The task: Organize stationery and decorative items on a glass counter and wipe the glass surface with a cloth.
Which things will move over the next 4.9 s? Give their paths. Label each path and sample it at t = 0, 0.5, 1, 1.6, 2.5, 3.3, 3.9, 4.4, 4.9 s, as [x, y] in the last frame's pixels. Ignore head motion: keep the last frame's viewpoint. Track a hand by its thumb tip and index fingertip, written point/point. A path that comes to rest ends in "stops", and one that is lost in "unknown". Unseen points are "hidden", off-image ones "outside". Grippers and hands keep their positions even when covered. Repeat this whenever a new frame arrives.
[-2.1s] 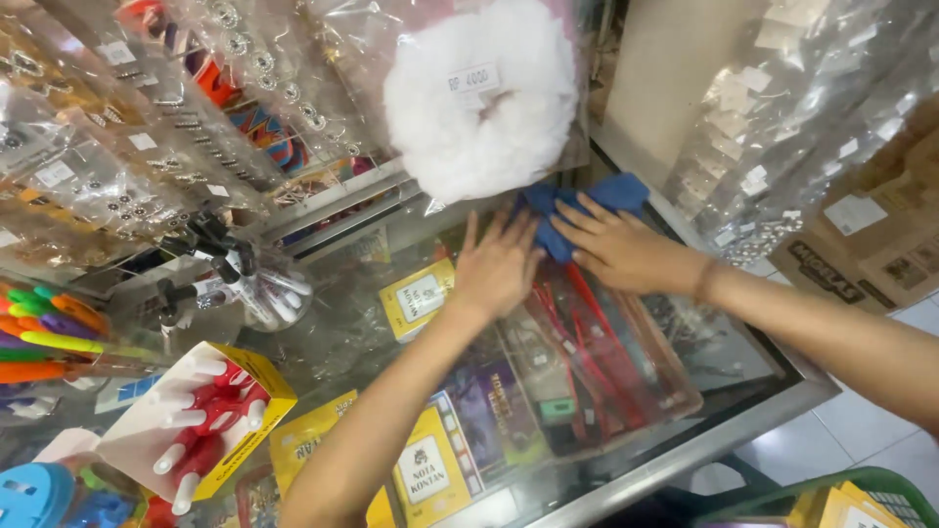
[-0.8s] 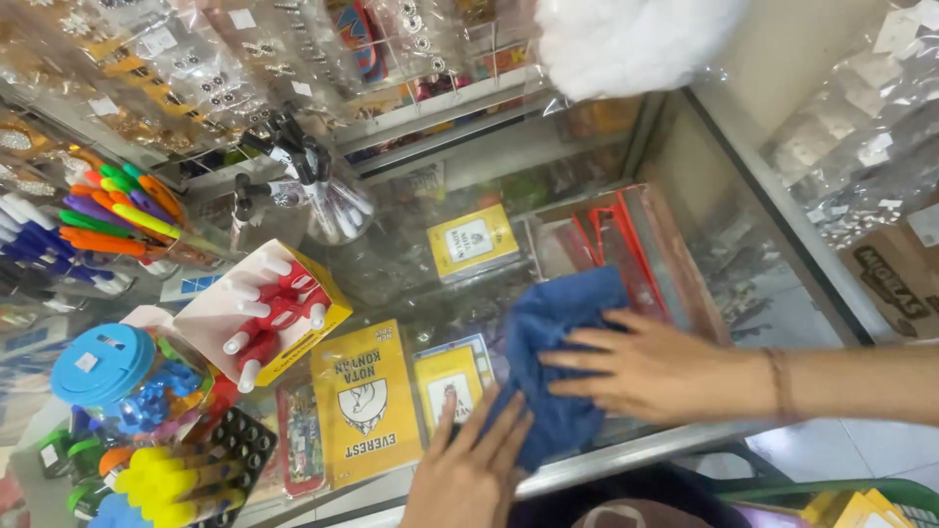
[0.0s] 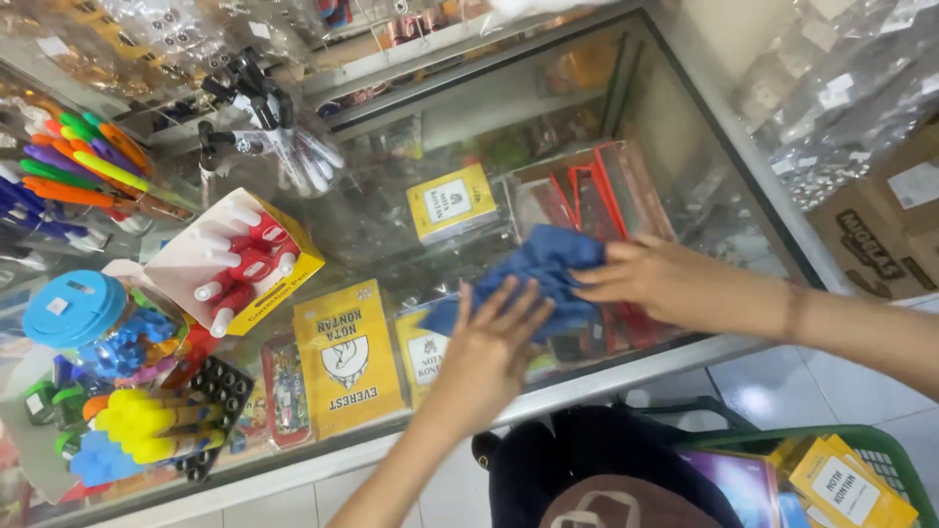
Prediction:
blue cloth: [531, 282] [778, 316] [457, 404] [700, 302] [663, 86] [358, 434] [474, 368] [347, 339] [341, 362]
left hand: [536, 354]/[552, 305] [745, 410]/[782, 365] [485, 456]/[497, 436] [662, 389]/[686, 302] [637, 96]/[633, 75] [344, 527]/[337, 482] [421, 460]/[414, 399] outside outside
right hand: [641, 297]/[576, 288] [832, 378]/[804, 334] [499, 475]/[468, 435] [700, 392]/[708, 312] [636, 122]/[650, 88] outside/[363, 472] [511, 449]/[467, 395] [311, 375]/[291, 308] [316, 443]/[292, 369]

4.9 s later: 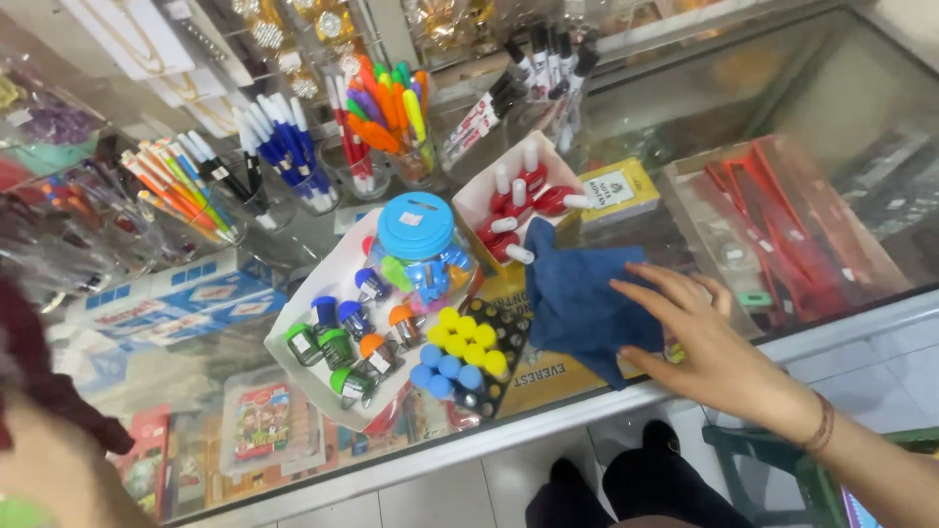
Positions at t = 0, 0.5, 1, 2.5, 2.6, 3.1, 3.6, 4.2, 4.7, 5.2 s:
blue cloth: [590, 301] [621, 284] stops
red checked cloth: [41, 374] [737, 304] [867, 256] [678, 103] [723, 93] [903, 222] [862, 305] [734, 97] [761, 128] [831, 304]
left hand: [120, 386]/[104, 361] [682, 423]/[712, 332] [703, 314]/[762, 248] [784, 82]/[764, 53] [782, 86]/[766, 57] outside [856, 363]/[891, 304] [741, 116]/[732, 78] [768, 176]/[754, 129] [876, 374]/[876, 310]
right hand: [624, 357]/[614, 284] [679, 407]/[681, 323] outside [811, 75]/[804, 59] [821, 76]/[820, 54] outside outside/[914, 297] [757, 118]/[747, 81] [791, 167]/[770, 126] [918, 358]/[866, 302]

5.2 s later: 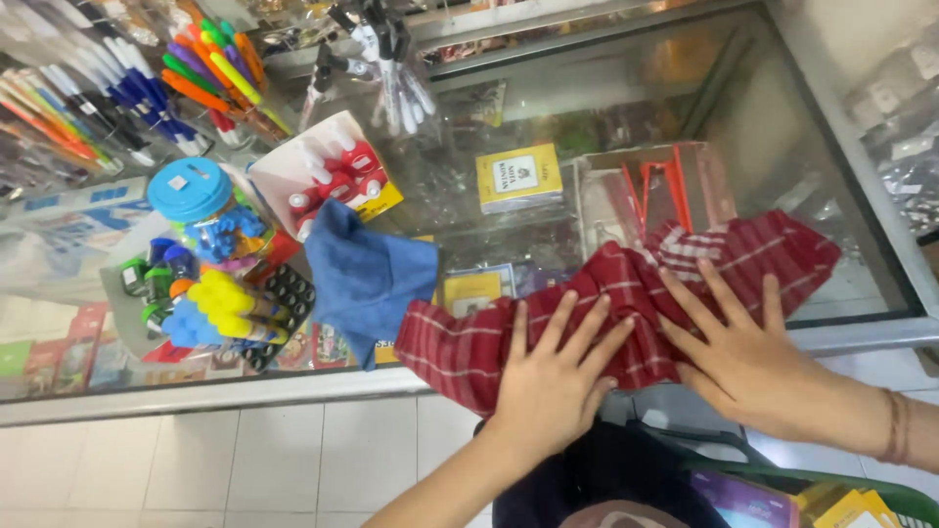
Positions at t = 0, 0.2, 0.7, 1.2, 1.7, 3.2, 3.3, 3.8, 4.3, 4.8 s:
blue cloth: [367, 276] [367, 276] [367, 276] [367, 276] [367, 276] [367, 266] [372, 259] [394, 259] stops
red checked cloth: [616, 311] [563, 333] [757, 343] [813, 440] [41, 412] [118, 299] stops
yellow box of correction pens: [326, 173] [326, 173] [326, 173] [326, 173] [326, 173] [456, 153] [503, 155] [607, 306] [590, 298] [590, 293]
left hand: [608, 383]/[620, 322] [534, 387]/[552, 353] [704, 395]/[759, 358] outside/[907, 432] [97, 453]/[62, 454] [362, 359]/[357, 305] [413, 355]/[414, 304] [550, 367]/[567, 314] [542, 307]/[540, 269] [586, 375]/[588, 344]
right hand: [677, 375]/[653, 314] [636, 396]/[608, 338] [830, 385]/[842, 323] [817, 481]/[843, 419] [531, 423]/[495, 391] [505, 194]/[491, 98] [553, 201]/[541, 104] [650, 350]/[662, 246] [641, 304]/[664, 252] [645, 306]/[654, 260]

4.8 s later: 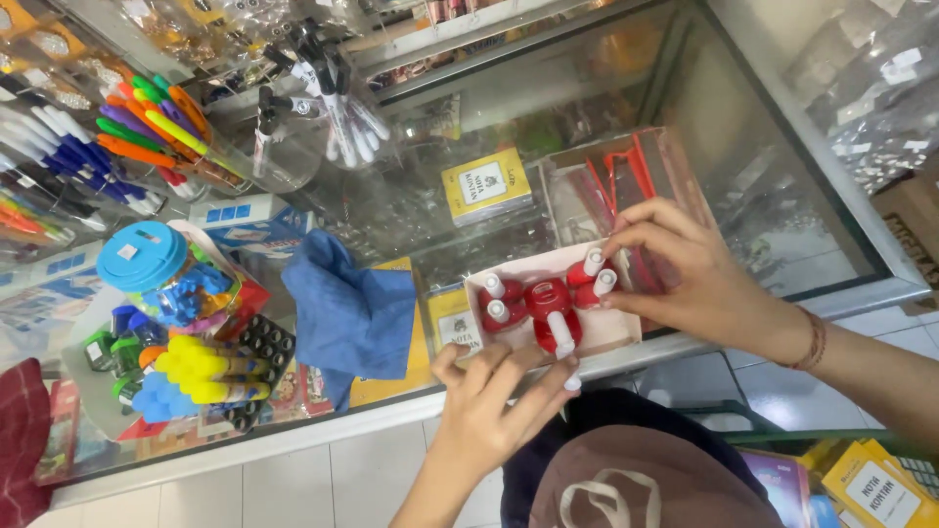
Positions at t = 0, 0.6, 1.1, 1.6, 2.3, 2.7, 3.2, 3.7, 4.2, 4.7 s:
yellow box of correction pens: [553, 305] [560, 299] [555, 300] [553, 301] [552, 302] [543, 302] [565, 257] [640, 67] [670, 44] [674, 21]
left hand: [569, 390]/[563, 361] [538, 305]/[543, 287] [550, 310]/[541, 289] [545, 310]/[543, 289] [511, 335]/[487, 291] [498, 387]/[434, 285] [496, 370]/[429, 282] [503, 266]/[492, 201] [610, 104]/[615, 33] [615, 80]/[605, 51]
right hand: [609, 305]/[607, 258] [612, 302]/[604, 269] [608, 300]/[600, 268] [607, 301]/[597, 271] [610, 302]/[605, 256] [610, 362]/[593, 214] [628, 306]/[599, 192] [694, 119]/[688, 11] [707, 87]/outside [710, 55]/outside

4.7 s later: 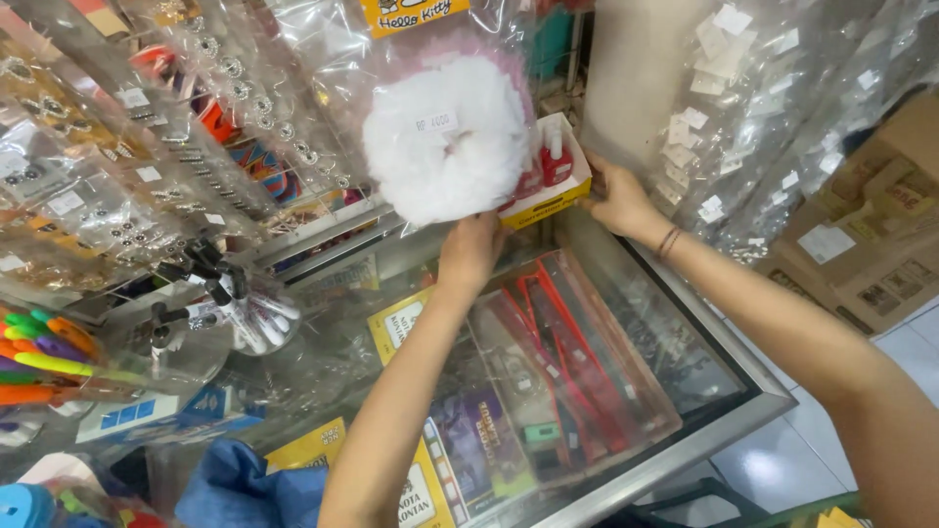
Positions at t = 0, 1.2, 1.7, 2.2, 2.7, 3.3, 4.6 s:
blue cloth: [246, 491] outside [247, 511] stops
black tray of yellow and blue glue sticks: outside outside outside outside outside [401, 430] [430, 278]
left hand: [510, 232]/[496, 210] outside outside outside outside [390, 500]/[319, 409] [433, 322]/[363, 253]
right hand: [579, 204]/[572, 150] outside outside outside outside [468, 468]/[427, 379] [482, 301]/[473, 248]

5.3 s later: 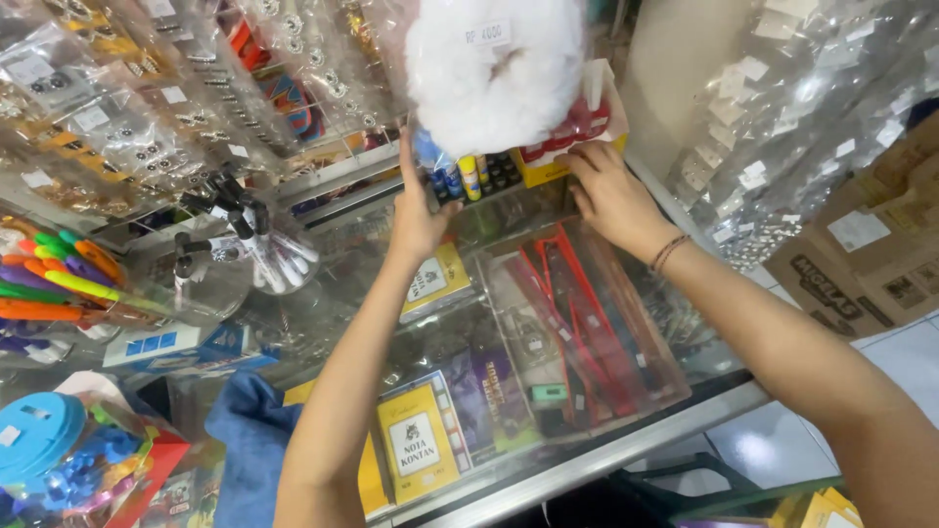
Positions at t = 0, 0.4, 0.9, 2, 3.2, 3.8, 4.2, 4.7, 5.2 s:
blue cloth: [252, 440] [252, 440] [252, 440] [252, 440] outside outside outside outside outside
black tray of yellow and blue glue sticks: [469, 169] [473, 167] [453, 150] stops
clear jar with blue lid: [59, 455] [59, 455] [59, 455] [54, 426] outside outside outside outside outside
left hand: [456, 208]/[399, 132] [459, 203]/[406, 126] [439, 258]/[376, 175] outside outside outside outside outside outside
right hand: [576, 190]/[564, 158] [578, 186]/[567, 155] [577, 178]/[565, 148] [44, 485]/[66, 354] outside outside outside outside outside

